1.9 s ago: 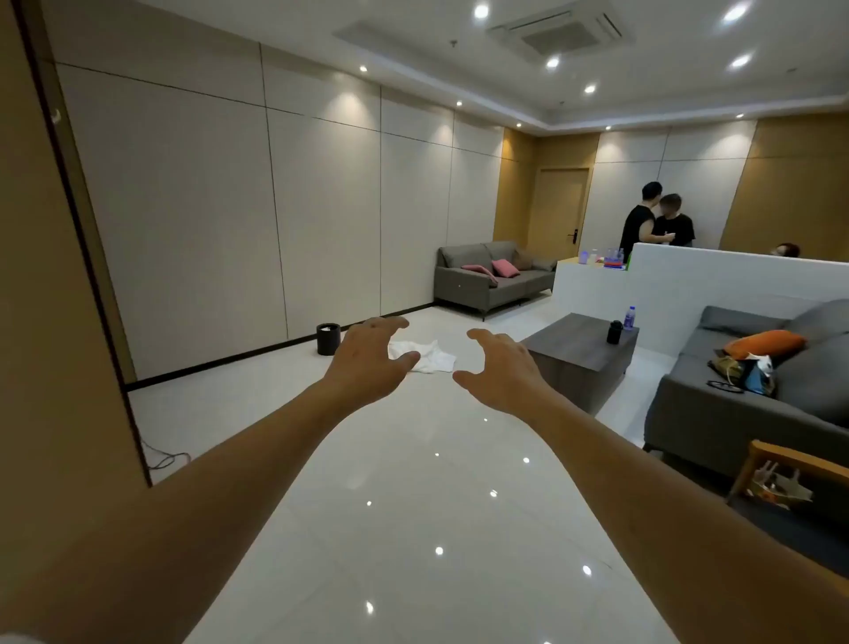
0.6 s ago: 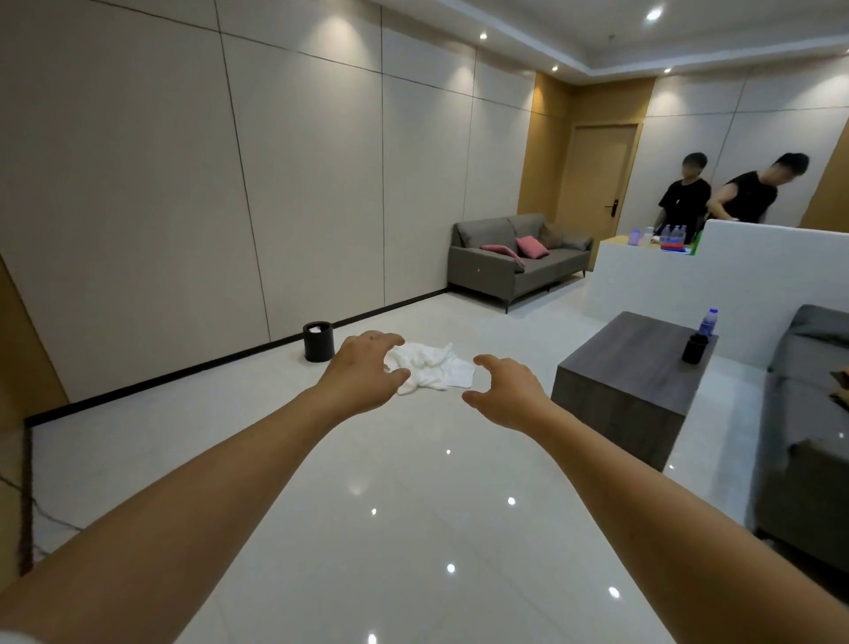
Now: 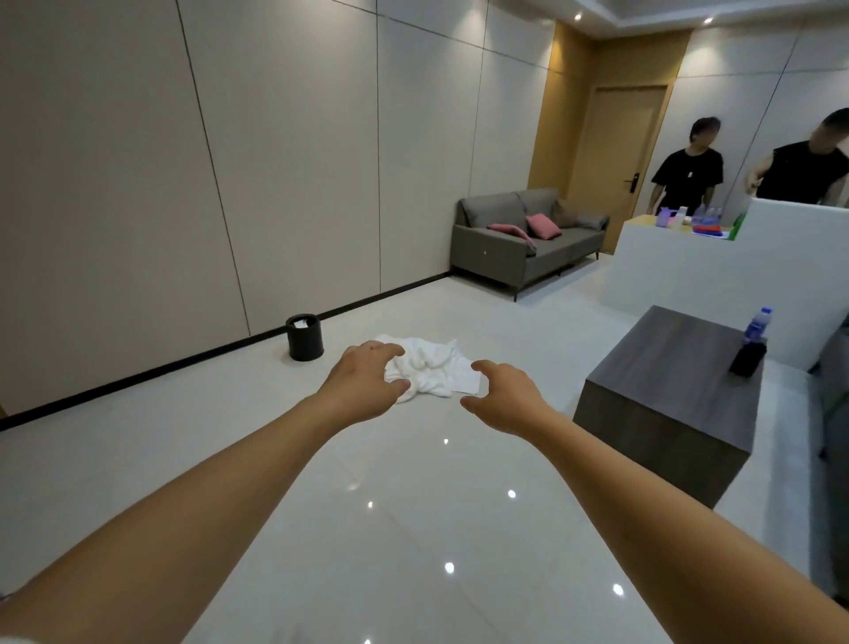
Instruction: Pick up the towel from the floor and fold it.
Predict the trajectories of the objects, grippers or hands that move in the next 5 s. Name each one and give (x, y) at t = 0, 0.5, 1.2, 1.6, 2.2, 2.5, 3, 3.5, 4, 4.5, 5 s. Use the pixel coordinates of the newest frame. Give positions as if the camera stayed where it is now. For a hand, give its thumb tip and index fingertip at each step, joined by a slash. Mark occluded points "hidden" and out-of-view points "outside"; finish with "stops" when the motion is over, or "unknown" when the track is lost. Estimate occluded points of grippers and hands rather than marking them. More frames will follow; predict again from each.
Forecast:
white hand towel: (431, 385) (431, 385) (431, 385) (431, 385) (431, 385) (431, 385) (431, 385) (431, 385) (422, 394) (421, 378) (416, 308)
left hand: (407, 377)/(400, 347) (383, 299)/(381, 286) (401, 252)/(398, 245) (399, 270)/(397, 265) (397, 283)/(395, 284) (401, 297)/(398, 299) (407, 323)/(404, 326) (394, 366)/(392, 369) (390, 383)/(386, 387) (395, 363)/(395, 361) (416, 286)/(416, 286)
right hand: (464, 396)/(475, 363) (424, 318)/(435, 304) (433, 265)/(437, 258) (426, 276)/(430, 273) (414, 293)/(420, 296) (420, 307)/(425, 312) (422, 335)/(425, 341) (403, 376)/(404, 380) (397, 381)/(395, 383) (398, 366)/(399, 368) (418, 292)/(418, 294)

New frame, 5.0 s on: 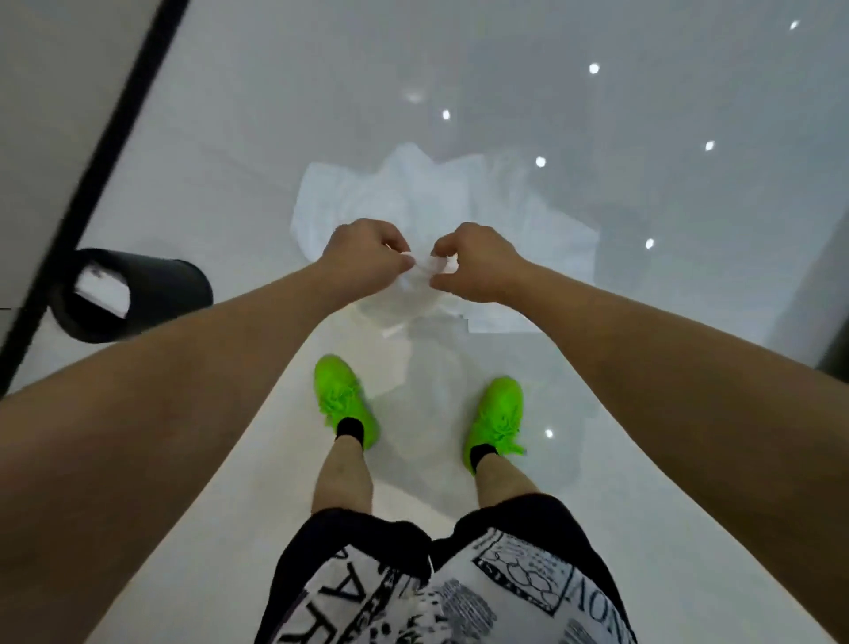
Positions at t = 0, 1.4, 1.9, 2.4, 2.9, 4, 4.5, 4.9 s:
white hand towel: (424, 276) hidden hidden hidden outside hidden outside outside

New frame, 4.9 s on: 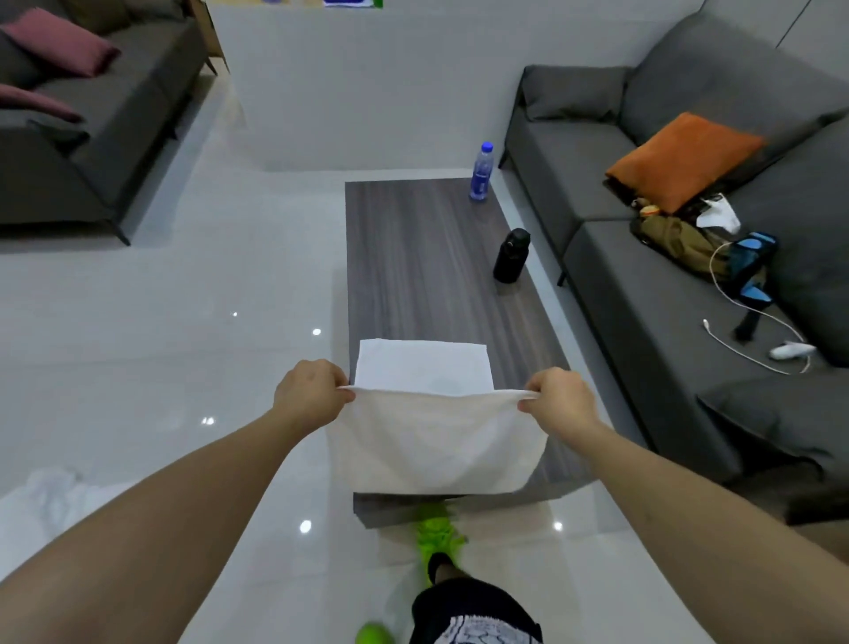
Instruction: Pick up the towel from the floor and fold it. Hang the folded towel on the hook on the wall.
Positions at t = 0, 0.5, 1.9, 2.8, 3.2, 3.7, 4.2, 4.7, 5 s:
white hand towel: (432, 420) (431, 374) (427, 395) (240, 277) outside hidden hidden hidden hidden
left hand: (350, 390)/(343, 396) (367, 324)/(366, 331) (360, 455)/(353, 462) (39, 245)/(21, 208) outside unknown
right hand: (523, 402)/(529, 408) (498, 338)/(498, 338) (486, 450)/(490, 456) (342, 165)/(322, 147) outside unknown

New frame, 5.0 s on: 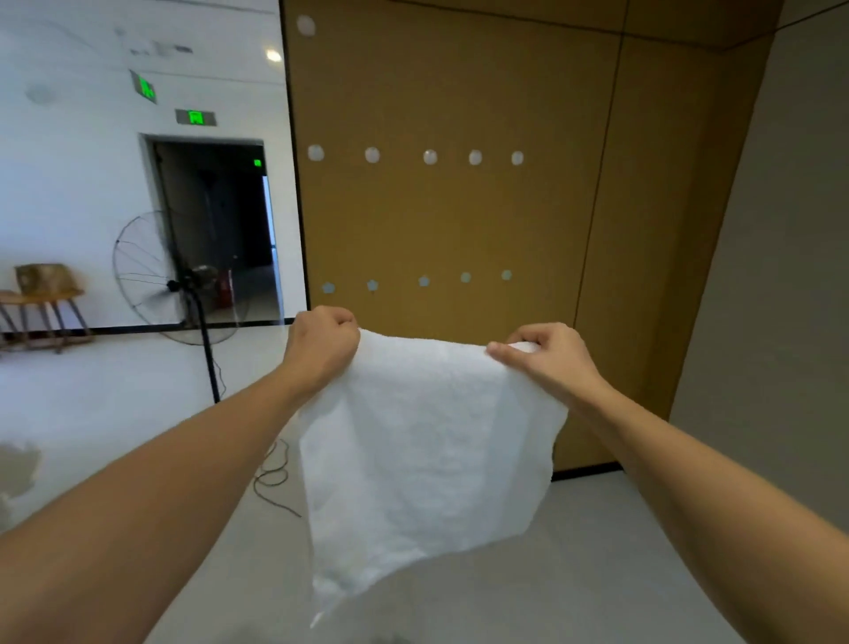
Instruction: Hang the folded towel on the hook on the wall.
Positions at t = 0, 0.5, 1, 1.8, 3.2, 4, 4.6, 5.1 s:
white hand towel: (424, 451) (350, 351) (322, 282) (321, 210) (318, 228) (316, 228) hidden hidden
left hand: (339, 332)/(347, 346) (317, 257)/(309, 260) (297, 213)/(291, 212) (296, 155)/(306, 150) (314, 173)/(319, 171) (318, 190)/(321, 182) (415, 248)/(425, 239) (525, 431)/(558, 420)
right hand: (490, 341)/(502, 358) (390, 260)/(397, 271) (340, 220)/(354, 221) (333, 155)/(334, 155) (320, 169)/(317, 175) (330, 204)/(344, 192) (420, 258)/(440, 245) (518, 462)/(564, 463)

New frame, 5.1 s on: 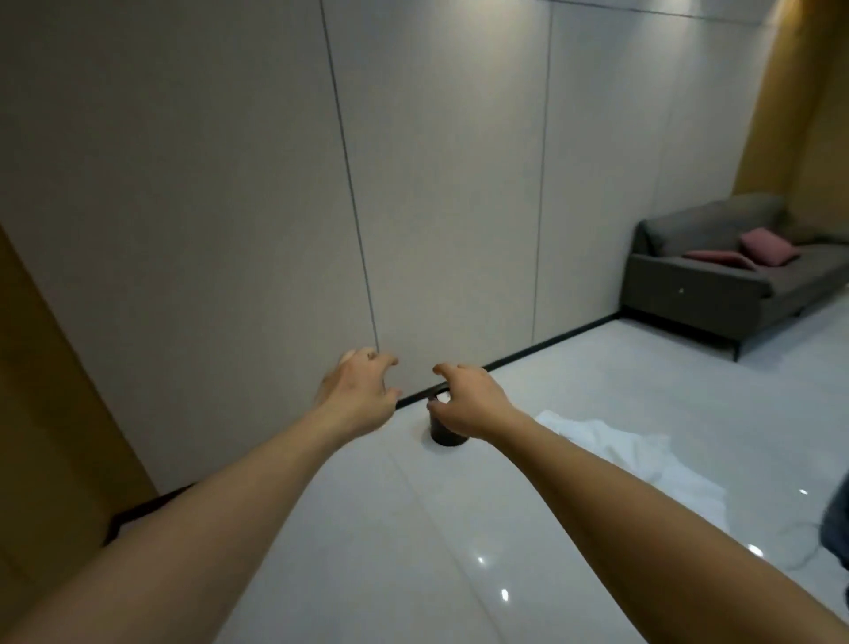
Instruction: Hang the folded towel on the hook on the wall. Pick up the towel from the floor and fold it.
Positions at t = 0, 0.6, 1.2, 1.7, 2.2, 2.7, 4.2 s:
white hand towel: (624, 451) (624, 451) (624, 451) (624, 451) (624, 451) (624, 451) (600, 458)
left hand: (399, 383)/(394, 354) (575, 401)/(574, 385) (577, 378)/(578, 374) (585, 378)/(581, 377) (580, 410)/(577, 412) (554, 464)/(552, 466) (570, 437)/(568, 440)
right hand: (427, 401)/(433, 365) (608, 433)/(616, 418) (615, 409)/(627, 407) (619, 402)/(625, 406) (606, 426)/(609, 434) (574, 476)/(578, 485) (585, 451)/(586, 448)

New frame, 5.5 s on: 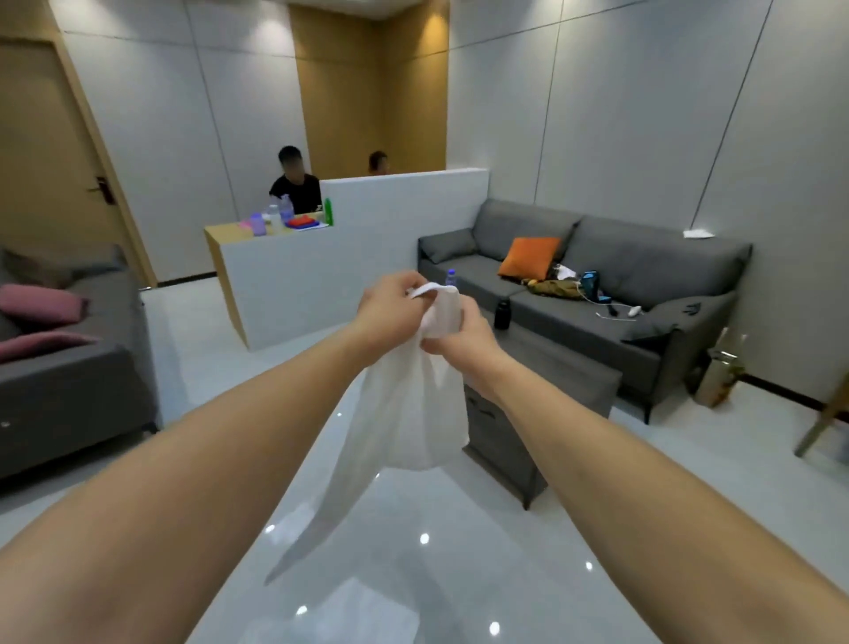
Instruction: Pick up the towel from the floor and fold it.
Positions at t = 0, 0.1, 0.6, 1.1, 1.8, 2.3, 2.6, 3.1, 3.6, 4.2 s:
white hand towel: (405, 405) (432, 417) (616, 402) (554, 333) (488, 263) (468, 251) (455, 249) (459, 240) (500, 289) (543, 355)
left hand: (429, 290)/(433, 298) (487, 278)/(484, 289) (616, 267)/(616, 273) (555, 225)/(555, 232) (475, 188)/(474, 193) (452, 183)/(450, 187) (437, 175)/(434, 179) (454, 184)/(451, 188) (500, 253)/(498, 255) (548, 337)/(547, 341)
right hand: (423, 342)/(436, 310) (477, 325)/(476, 320) (627, 281)/(628, 295) (579, 263)/(593, 267) (530, 207)/(541, 209) (501, 183)/(506, 180) (489, 174)/(491, 174) (505, 184)/(502, 184) (548, 241)/(545, 242) (599, 316)/(596, 317)

